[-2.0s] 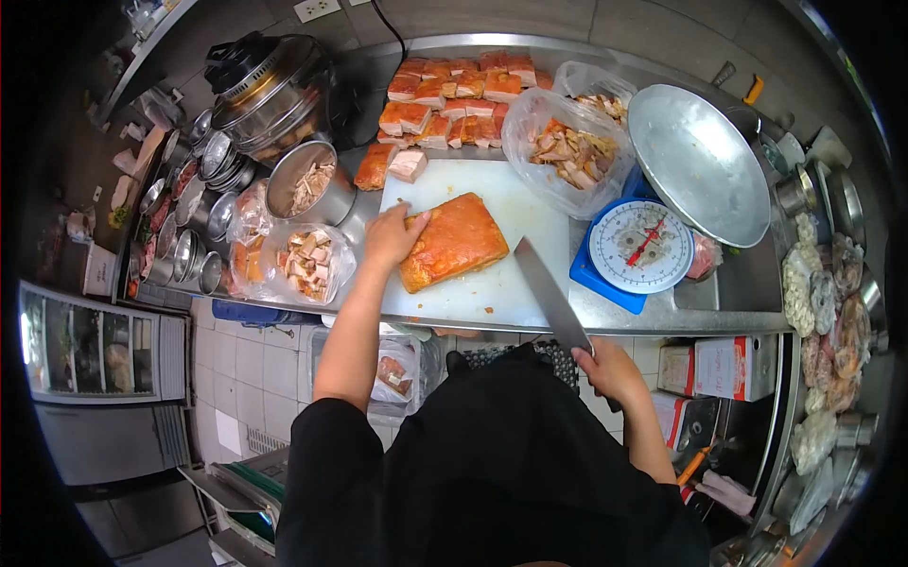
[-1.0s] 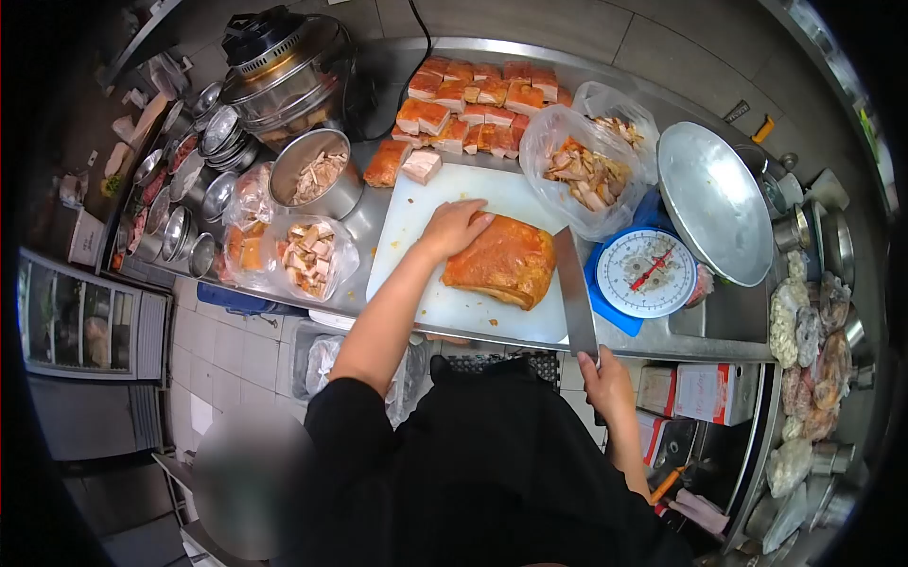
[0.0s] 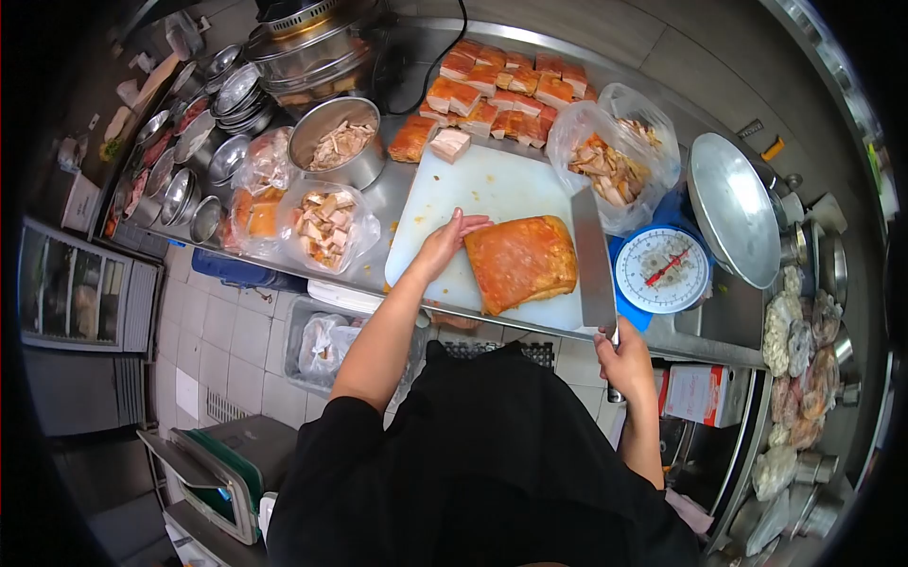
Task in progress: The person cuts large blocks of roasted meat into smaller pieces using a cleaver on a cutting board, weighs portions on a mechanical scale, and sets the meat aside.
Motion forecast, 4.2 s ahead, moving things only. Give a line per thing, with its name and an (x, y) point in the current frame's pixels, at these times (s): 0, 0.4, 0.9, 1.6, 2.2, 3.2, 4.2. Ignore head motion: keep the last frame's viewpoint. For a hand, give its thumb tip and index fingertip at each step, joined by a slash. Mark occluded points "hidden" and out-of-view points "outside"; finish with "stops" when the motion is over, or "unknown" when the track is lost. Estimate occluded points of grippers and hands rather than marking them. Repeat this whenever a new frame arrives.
steel cleaver: (594, 266) (530, 262) (522, 265) (519, 262) (518, 254) (514, 241) (508, 232)
left hand: (457, 205)/(488, 216) (487, 221)/(493, 219) (486, 226)/(491, 220) (487, 226)/(489, 220) (501, 272)/(501, 258) stops
right hand: (597, 330)/(603, 332) (548, 327)/(562, 323) (539, 327)/(554, 324) (536, 326)/(550, 321) (536, 313)/(550, 314) (535, 290)/(547, 289) (538, 297)/(550, 288)

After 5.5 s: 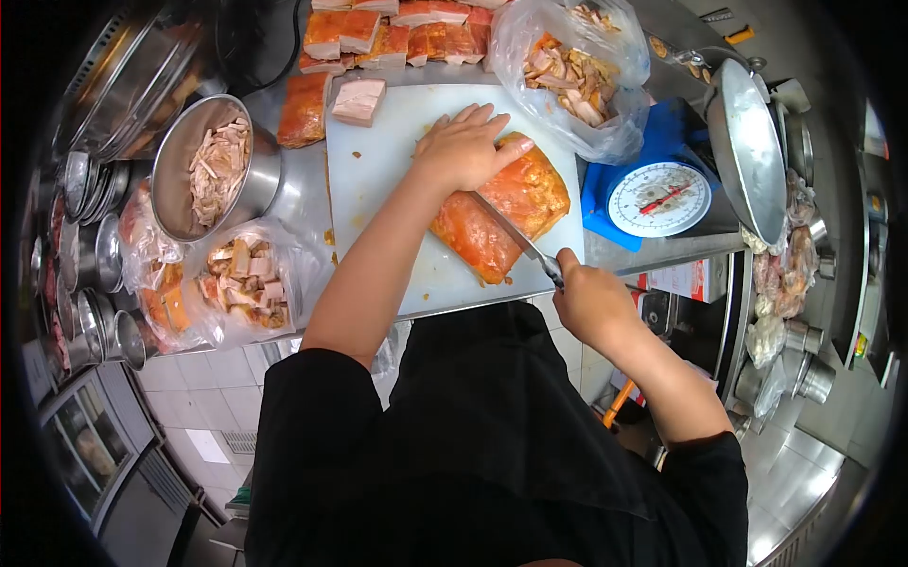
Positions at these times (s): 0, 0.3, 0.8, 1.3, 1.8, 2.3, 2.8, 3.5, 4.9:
steel cleaver: (499, 220) (495, 214) (508, 202) (518, 213) (527, 218) (516, 217) (511, 212) (523, 245) (508, 259)
strip of roasted pork: hidden hidden hidden (466, 226) (459, 247) (452, 238) (437, 242) (433, 241) (438, 210)
left hand: (527, 142)/(499, 112) (519, 136)/(490, 105) (534, 120)/(518, 96) (474, 272)/(479, 246) (449, 270)/(468, 213) (476, 216)/(439, 186) (422, 168)/(449, 177) (411, 168)/(443, 175) (439, 237)/(410, 198)
right hand: (569, 287)/(568, 270) (553, 286)/(557, 269) (564, 261)/(561, 239) (569, 276)/(568, 253) (565, 270)/(566, 246) (564, 276)/(565, 254) (559, 277)/(562, 254) (581, 328)/(584, 300) (568, 327)/(575, 302)

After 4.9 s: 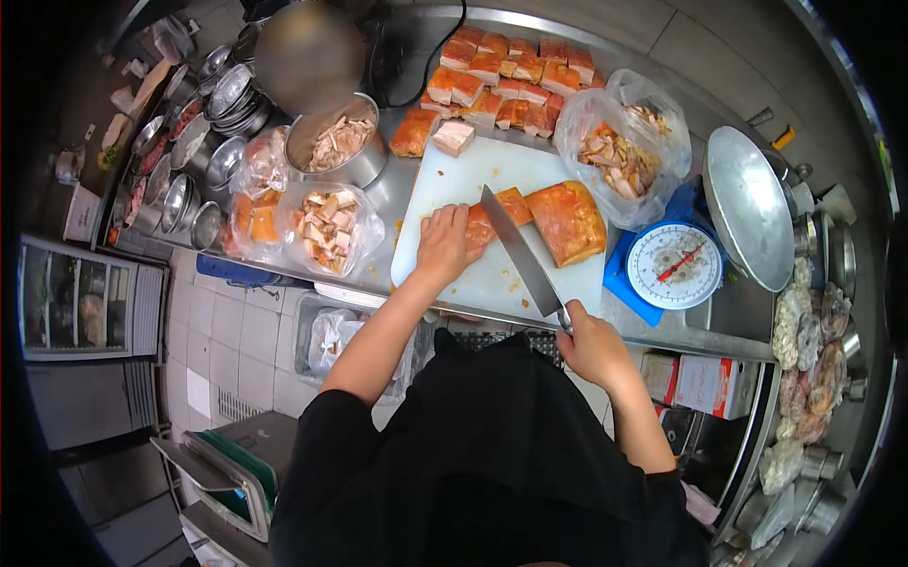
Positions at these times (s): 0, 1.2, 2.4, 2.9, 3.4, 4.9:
steel cleaver: (522, 257) (545, 281) (531, 267) (509, 242) (498, 234) (609, 288)
strip of roasted pork: (485, 221) (503, 242) (505, 241) (505, 238) (506, 238) hidden
left hand: (480, 244)/(467, 205) (494, 261)/(491, 236) (493, 267)/(484, 241) (491, 267)/(483, 239) (490, 266)/(483, 236) (522, 258)/(512, 218)
right hand: (560, 331)/(571, 312) (583, 364)/(592, 345) (575, 344)/(587, 333) (548, 309)/(559, 297) (533, 295)/(539, 281) (608, 367)/(610, 356)

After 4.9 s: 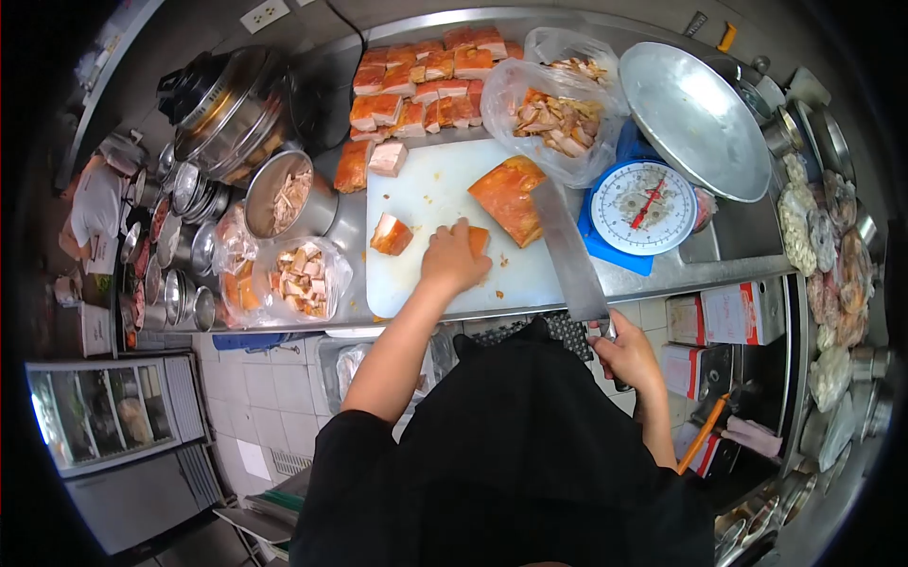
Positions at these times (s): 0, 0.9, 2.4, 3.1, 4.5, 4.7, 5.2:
steel cleaver: (570, 255) (608, 248) (574, 230) (570, 217) (575, 223) (542, 230) (491, 255)
thick chunk of roasted pork: (472, 241) (698, 116) (465, 57) (374, 40) (371, 50) stops
left hand: (478, 252)/(457, 216) (707, 124)/(689, 86) (472, 57)/(445, 41) (390, 42)/(364, 37) (381, 229)/(369, 210) (394, 234)/(396, 207) (395, 220)/(385, 212)
right hand: (592, 337)/(593, 324) (645, 325)/(641, 305) (597, 301)/(598, 291) (590, 288)/(594, 282) (613, 297)/(612, 291) (587, 306)/(590, 298) (537, 310)/(548, 299)

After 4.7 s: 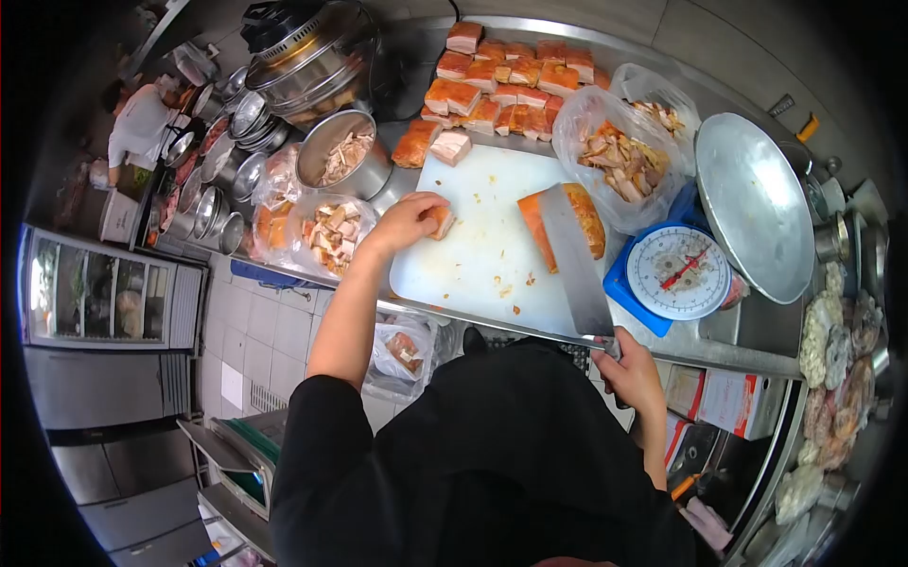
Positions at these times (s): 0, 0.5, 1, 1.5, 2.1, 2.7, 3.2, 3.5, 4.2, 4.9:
steel cleaver: (576, 264) (521, 271) (622, 253) (641, 255) (555, 252) (556, 259) (527, 252) (520, 251) (516, 253) (517, 245)
large block of roasted pork: (560, 225) (560, 225) (560, 225) (538, 238) (515, 255) stops
small square piece of roasted pork: (438, 220) (446, 220) (439, 204) (433, 190) stops
left hand: (435, 222)/(445, 197) (441, 209)/(434, 198) (470, 190)/(454, 160) (583, 247)/(580, 238) (464, 189)/(495, 205) (463, 195)/(496, 207) (472, 202)/(497, 208) (488, 213)/(496, 212) (487, 216)/(497, 211) (504, 255)/(500, 236)
right hand: (594, 350)/(599, 344) (547, 337)/(560, 330) (618, 328)/(628, 323) (626, 340)/(632, 335) (564, 336)/(573, 332) (554, 342)/(562, 340) (542, 329)/(558, 328) (538, 324)/(557, 321) (534, 325)/(553, 321) (531, 306)/(553, 306)

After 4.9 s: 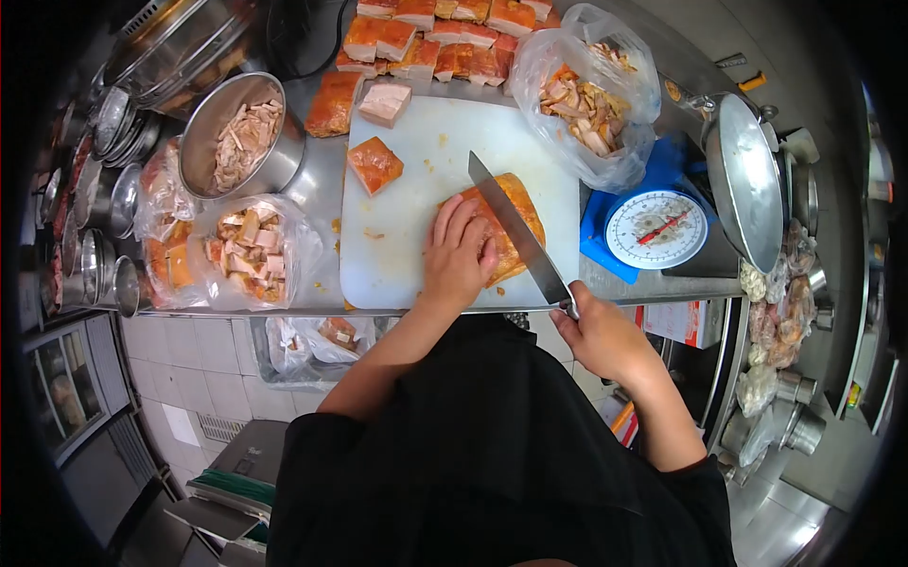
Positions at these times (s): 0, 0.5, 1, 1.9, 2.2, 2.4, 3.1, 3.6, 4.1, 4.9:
steel cleaver: (519, 234) (475, 179) (499, 209) (513, 224) (509, 228) (513, 227) (515, 227) (519, 205) (533, 225) (521, 223)
rectangular strip of roasted pork: hidden hidden hidden hidden hidden hidden hidden (497, 250) (458, 242) (459, 243)
left hand: (488, 238)/(482, 218) (486, 236)/(480, 215) (488, 237)/(483, 214) (551, 165)/(528, 144) (546, 173)/(523, 141) (551, 173)/(525, 143) (557, 162)/(549, 129) (516, 237)/(496, 180) (426, 266)/(438, 208) (437, 201)/(443, 192)
right hand: (556, 309)/(574, 300) (509, 242)/(527, 234) (536, 277)/(550, 266) (563, 307)/(569, 286) (544, 305)/(551, 283) (546, 299)/(551, 279) (550, 298)/(554, 278) (556, 288)/(555, 276) (570, 303)/(568, 284) (554, 293)/(563, 277)

